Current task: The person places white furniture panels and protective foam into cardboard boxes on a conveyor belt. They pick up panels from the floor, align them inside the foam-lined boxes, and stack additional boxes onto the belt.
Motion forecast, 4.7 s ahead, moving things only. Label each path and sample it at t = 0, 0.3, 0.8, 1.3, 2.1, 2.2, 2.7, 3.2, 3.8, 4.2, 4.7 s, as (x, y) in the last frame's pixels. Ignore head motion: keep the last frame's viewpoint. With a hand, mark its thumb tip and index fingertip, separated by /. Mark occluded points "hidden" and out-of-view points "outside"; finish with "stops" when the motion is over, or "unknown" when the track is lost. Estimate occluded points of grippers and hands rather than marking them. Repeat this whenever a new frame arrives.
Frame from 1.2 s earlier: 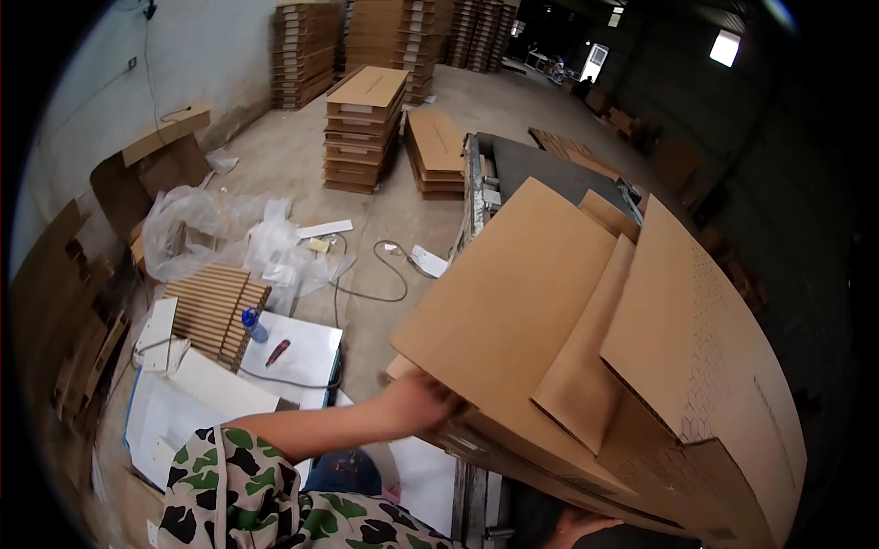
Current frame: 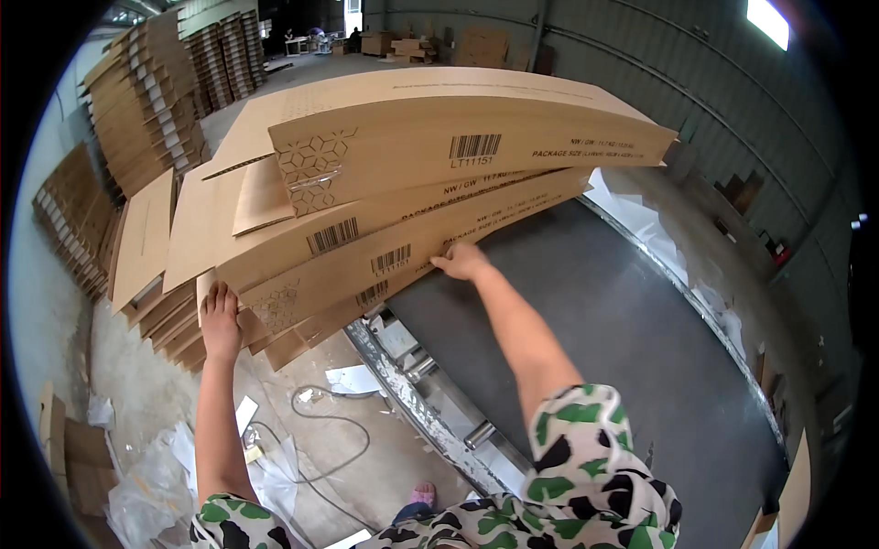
stack of brown cardboard boxes: (378, 240) (597, 322) (597, 322) (597, 322) (597, 322) (597, 322) (597, 322) (597, 322) (597, 322) (597, 322) hidden
printed brown cardboard box: (467, 126) (461, 120) (530, 268) (675, 477) (683, 494) (695, 491) (693, 485) (681, 491) stops
white foam box liner: hidden hidden hidden hidden hidden hidden (676, 495) (673, 498) (670, 497) (678, 507) (696, 523)
left hand: (235, 311)/(238, 285) (336, 348)/(334, 320) (434, 338)/(470, 324) (530, 517)/(529, 523) (521, 443)/(561, 428) (536, 425)/(575, 415) (729, 290)/(753, 290) (648, 467)/(671, 445) (678, 421)/(685, 412) (687, 398)/(691, 391) (721, 466)/(723, 458)
right hand: (451, 250)/(458, 254) (540, 129)/(549, 108) (652, 399)/(681, 380) (637, 548)/(650, 544) outside outside outside/(667, 547) outside/(650, 529) outside outside outside

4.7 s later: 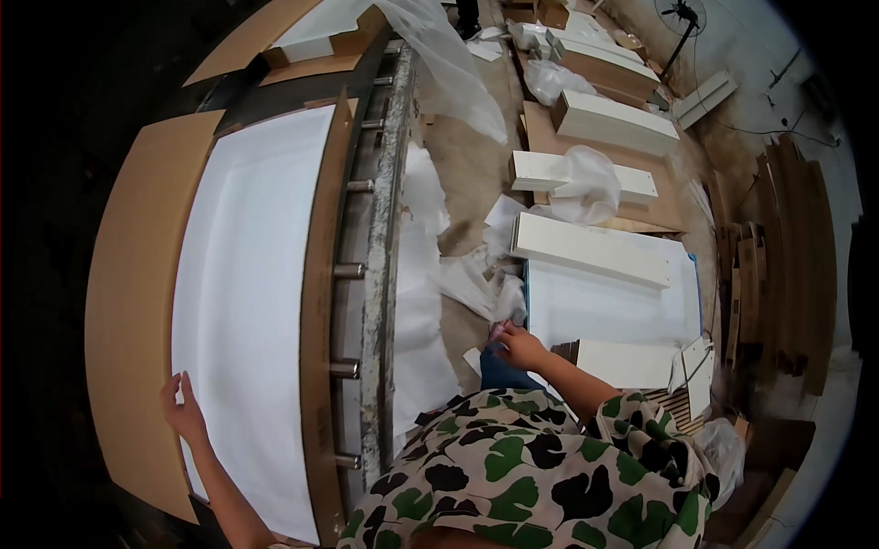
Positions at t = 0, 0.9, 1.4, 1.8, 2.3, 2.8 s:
left hand: (185, 378)/(179, 377) (524, 185)/(518, 188) (568, 175)/(572, 159) (575, 220)/(578, 222) (551, 231)/(554, 223) (567, 234)/(561, 229)
right hand: (498, 351)/(498, 340) (578, 261)/(580, 267) (562, 229)/(565, 235) (562, 257)/(566, 275) (566, 257)/(561, 265) (591, 272)/(578, 285)

